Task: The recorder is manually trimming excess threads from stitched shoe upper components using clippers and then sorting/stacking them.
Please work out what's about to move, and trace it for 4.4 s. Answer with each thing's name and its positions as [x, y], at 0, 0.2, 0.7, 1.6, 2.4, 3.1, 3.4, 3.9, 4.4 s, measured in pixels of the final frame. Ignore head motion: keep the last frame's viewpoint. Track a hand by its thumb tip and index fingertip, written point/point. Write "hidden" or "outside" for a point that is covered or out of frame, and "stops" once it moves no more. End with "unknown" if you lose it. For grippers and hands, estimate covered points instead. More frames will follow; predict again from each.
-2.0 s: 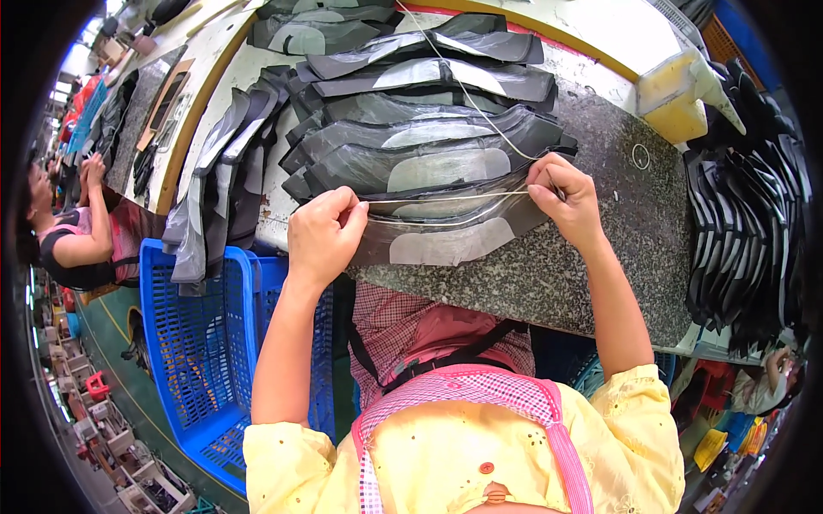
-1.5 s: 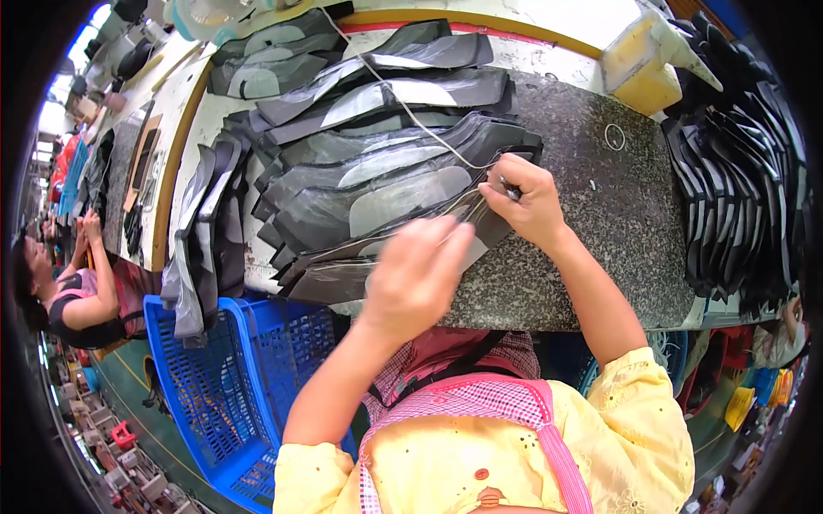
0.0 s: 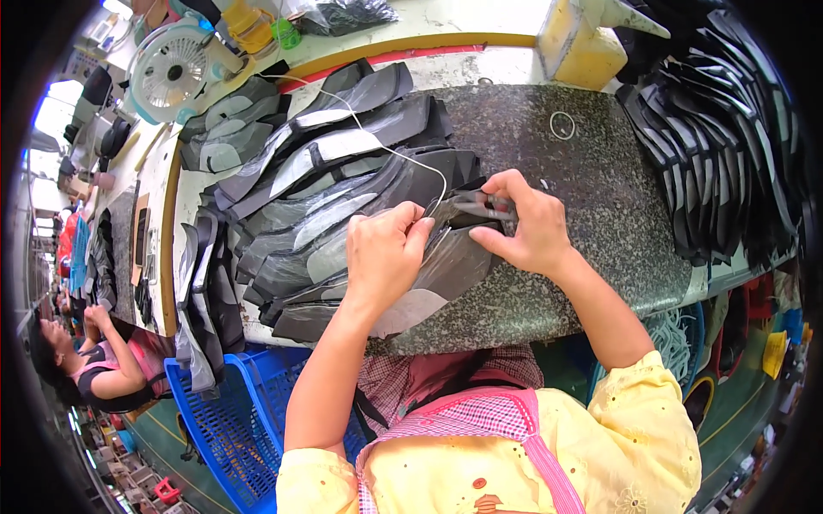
metal thread snips: [481, 209] [479, 210] [472, 204] [408, 150] [448, 172] [497, 203] [483, 166] [466, 175] [443, 172]
long white cord: [405, 157] [405, 157] [400, 155] [357, 118] [344, 156] [368, 180] [374, 172] [358, 171] [368, 148]
black and grey shoe upper: [414, 298] [416, 302] [413, 302] [360, 359] [185, 309] stops
left hand: [428, 222]/[420, 227] [431, 225]/[421, 229] [431, 226]/[421, 230] [267, 356]/[257, 339] [255, 253]/[271, 242] [321, 289]/[327, 293] [295, 256]/[295, 265] [285, 241]/[274, 243] [407, 236]/[394, 200]
right hand: [479, 226]/[492, 190] [479, 223]/[488, 198] [477, 215]/[481, 194] [400, 162]/[409, 147] [517, 239]/[521, 252] [460, 228]/[465, 225] [450, 180]/[458, 181] [458, 180]/[453, 165] [443, 173]/[448, 158]

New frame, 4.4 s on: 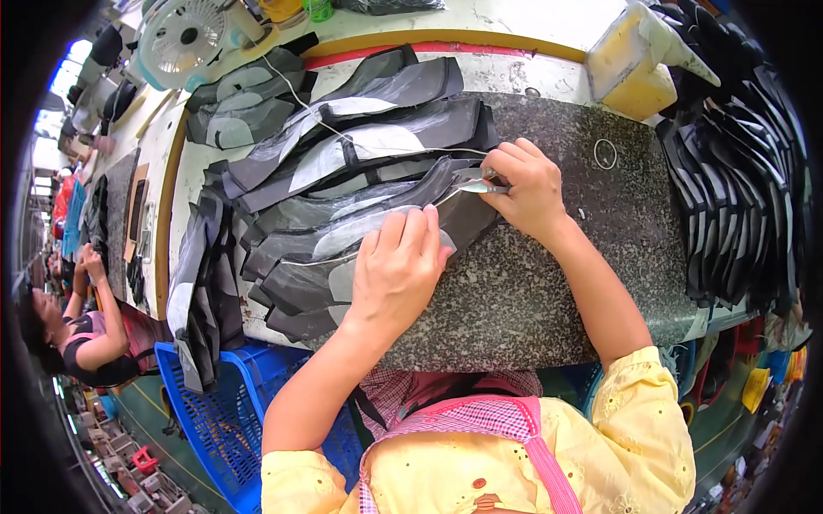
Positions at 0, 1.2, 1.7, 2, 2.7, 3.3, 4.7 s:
metal thread snips: [484, 186] [501, 207] [500, 206] [546, 170] [471, 160] [560, 385] [577, 175]
long white cord: [411, 152] [416, 151] [415, 150] [454, 150] [454, 150] [394, 208] [461, 134]
black and grey shoe upper: [360, 267] [423, 268] [421, 265] [430, 275] [138, 274] [167, 310] [167, 310]
left hand: [440, 252]/[432, 213] [459, 194]/[447, 192] [459, 194]/[450, 193] [462, 262]/[451, 253] [113, 293]/[115, 286] [458, 298]/[493, 303] [285, 232]/[274, 231]
right hand: [483, 187]/[492, 173] [492, 216]/[504, 198] [490, 215]/[502, 197] [516, 176]/[515, 161] [441, 172]/[448, 149] [551, 376]/[538, 368] [546, 194]/[546, 196]

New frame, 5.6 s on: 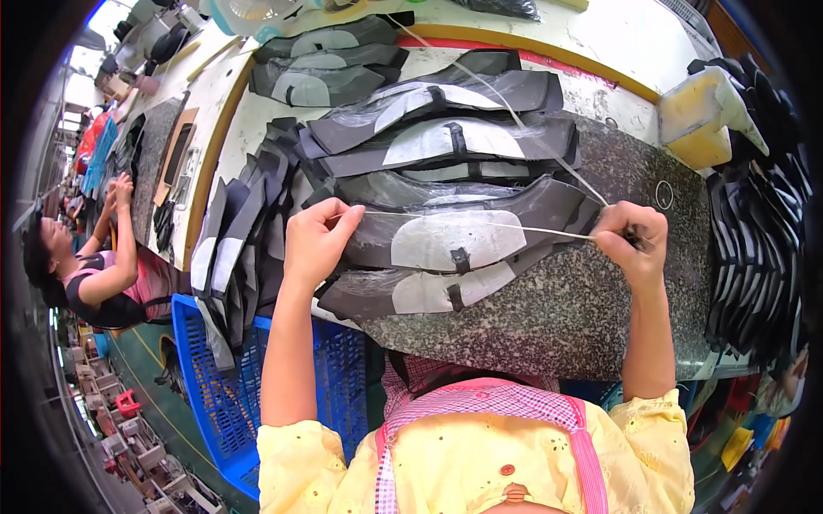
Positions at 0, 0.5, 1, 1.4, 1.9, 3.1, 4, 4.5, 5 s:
metal thread snips: [634, 236] [647, 237] [593, 191] [560, 174] [600, 213] [566, 216] [517, 216] [497, 197] [466, 233]
long white cord: [553, 154] [551, 153] [525, 148] [515, 145] [516, 135] stops
black and grey shoe upper: [457, 240] [457, 240] [423, 239] [427, 240] [463, 242] [492, 255] [425, 266] [142, 273] [151, 409]
black and grey shoe upper: [450, 195] [450, 195] hidden hidden hidden hidden hidden [423, 229] [416, 227]
black and grey shoe upper: [450, 290] [450, 290] [450, 290] [450, 290] [450, 290] [450, 290] [387, 322] [330, 348] [307, 353]
left hand: [358, 210]/[349, 221] [370, 209]/[351, 222] [505, 242]/[512, 210] [510, 234]/[513, 207] [519, 192]/[507, 179] [527, 206]/[514, 198] [479, 290]/[490, 290] [98, 287]/[91, 282] [80, 421]/[80, 405]
right hand: [595, 239]/[602, 244] [612, 239]/[617, 242] [572, 190]/[580, 195] [553, 177]/[565, 175] [585, 210]/[604, 188] [560, 221]/[565, 211] [522, 248]/[524, 235] [471, 217]/[475, 197] [451, 261]/[442, 222]

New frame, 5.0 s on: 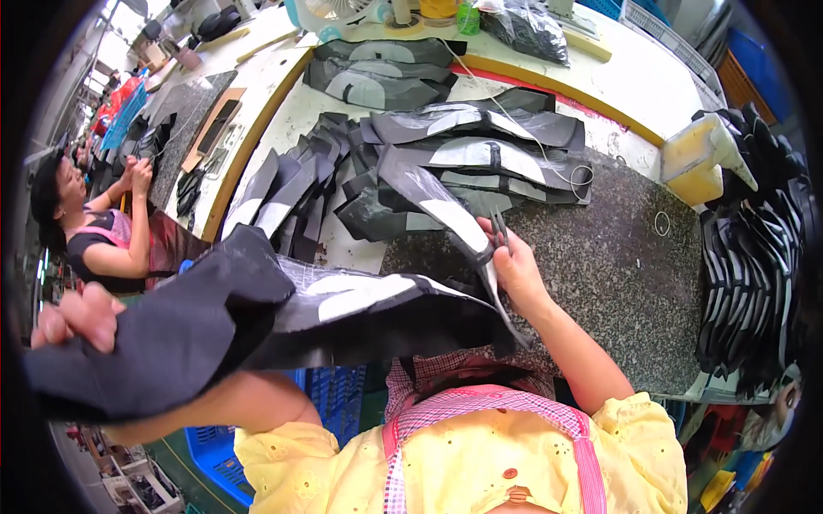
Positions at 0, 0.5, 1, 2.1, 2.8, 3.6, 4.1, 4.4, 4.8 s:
metal thread snips: [500, 233] hidden hidden hidden [568, 268] [589, 179] [535, 346] [597, 310] [602, 255]
long white cord: [540, 152] [540, 152] [540, 152] [540, 152] [540, 152] [541, 131] [514, 219] [546, 231] [542, 217]
black and grey shoe upper: [167, 334] [171, 244] [248, 244] [241, 246] stops
black and grey shoe upper: [453, 225] [458, 259] [497, 259] [575, 289] [478, 318] [499, 285] [480, 307] stops
black and grey shoe upper: [360, 306] [368, 270] [453, 334] [437, 278] [453, 260] stops
left hand: [71, 320]/[78, 302] [53, 268]/[69, 237] [241, 188]/[233, 185] [487, 272]/[492, 249] [408, 319]/[401, 298] [510, 295]/[508, 248] [548, 366]/[548, 367] [450, 352]/[449, 364] [440, 316]/[432, 318]
right hand: [490, 251]/[476, 224] [494, 330]/[483, 281] [545, 288]/[546, 252] [609, 250]/[590, 219] [561, 291]/[569, 275] [569, 184]/[574, 190] [541, 343]/[522, 316] [568, 323]/[572, 321] [578, 267]/[584, 243]

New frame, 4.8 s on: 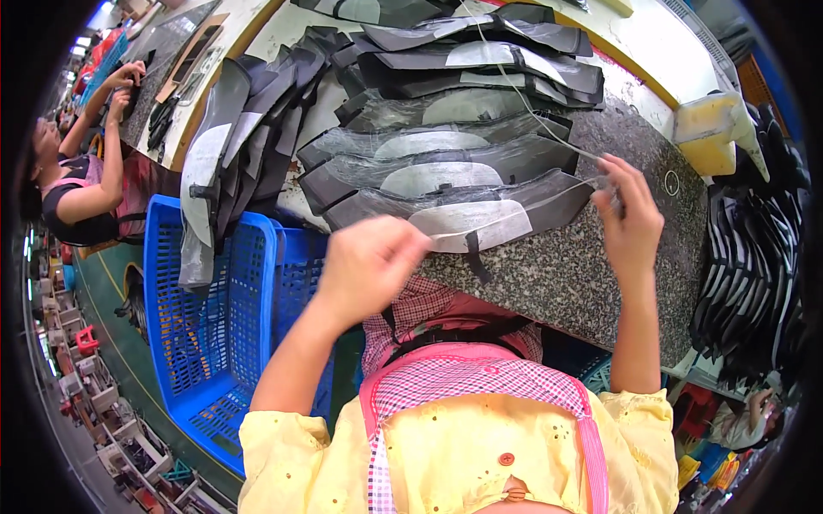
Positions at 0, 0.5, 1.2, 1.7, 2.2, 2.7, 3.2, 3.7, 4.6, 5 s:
metal thread snips: [612, 193] [526, 221] [526, 221] [565, 196] [551, 189] [545, 182] [548, 183] [552, 191] [552, 152] [568, 200]
long white cord: [550, 134] [526, 116] [535, 119] [534, 117] [529, 115] [524, 117] [523, 117] [523, 118] [516, 111] [514, 101]
black and grey shoe upper: [469, 226] [450, 228] [457, 225] [468, 225] [474, 221] [470, 222] [468, 222] [468, 223] [468, 223] [485, 225]
left hand: [421, 244]/[412, 246] [390, 214]/[377, 222] [358, 189]/[338, 195] [418, 233]/[413, 198] [423, 228]/[424, 197] [500, 226]/[510, 190] [498, 227]/[506, 195] [497, 224]/[508, 196] [501, 221]/[504, 194] [515, 197]/[516, 179]
right hand: [584, 203]/[593, 176] [504, 224]/[515, 217] [507, 227]/[512, 210] [563, 198]/[577, 191] [549, 197]/[564, 191] [538, 191]/[555, 183] [538, 189]/[556, 181] [541, 196]/[559, 187] [547, 158]/[566, 154] [554, 213]/[575, 197]

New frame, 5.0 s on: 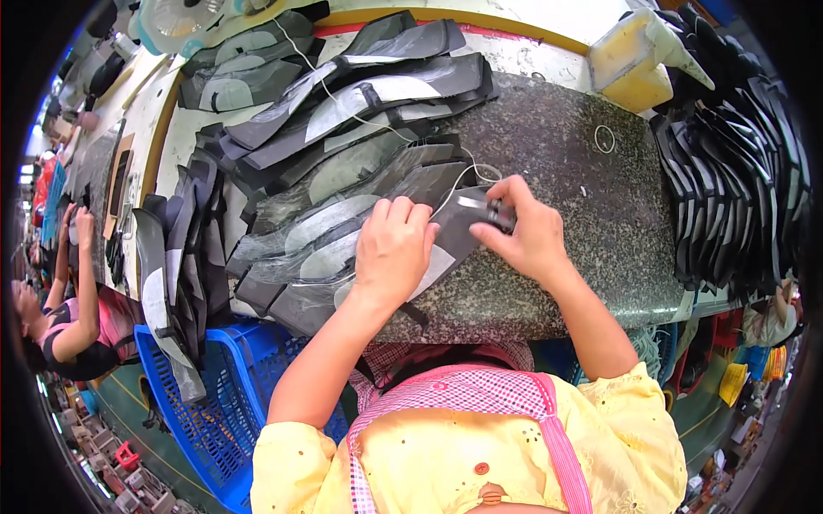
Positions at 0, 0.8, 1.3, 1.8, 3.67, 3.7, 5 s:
metal thread snips: [489, 212] [434, 220] [395, 128] [449, 108] [393, 225] [394, 223] [429, 162]
long white cord: [399, 134] [368, 122] [334, 98] [338, 111] [454, 103] [455, 103] [474, 91]
black and grey shoe upper: [411, 270] [406, 336] [165, 275] [147, 281] stops
left hand: [432, 231]/[427, 213] [322, 342]/[324, 324] [146, 246]/[140, 240] [367, 142]/[344, 128] [264, 254]/[253, 267] [266, 256]/[255, 264] [397, 239]/[393, 204]
right hand: [477, 231]/[495, 205] [435, 236]/[431, 210] [387, 140]/[410, 128] [425, 123]/[435, 130] [380, 237]/[394, 220] [380, 237]/[394, 220] [431, 172]/[443, 160]

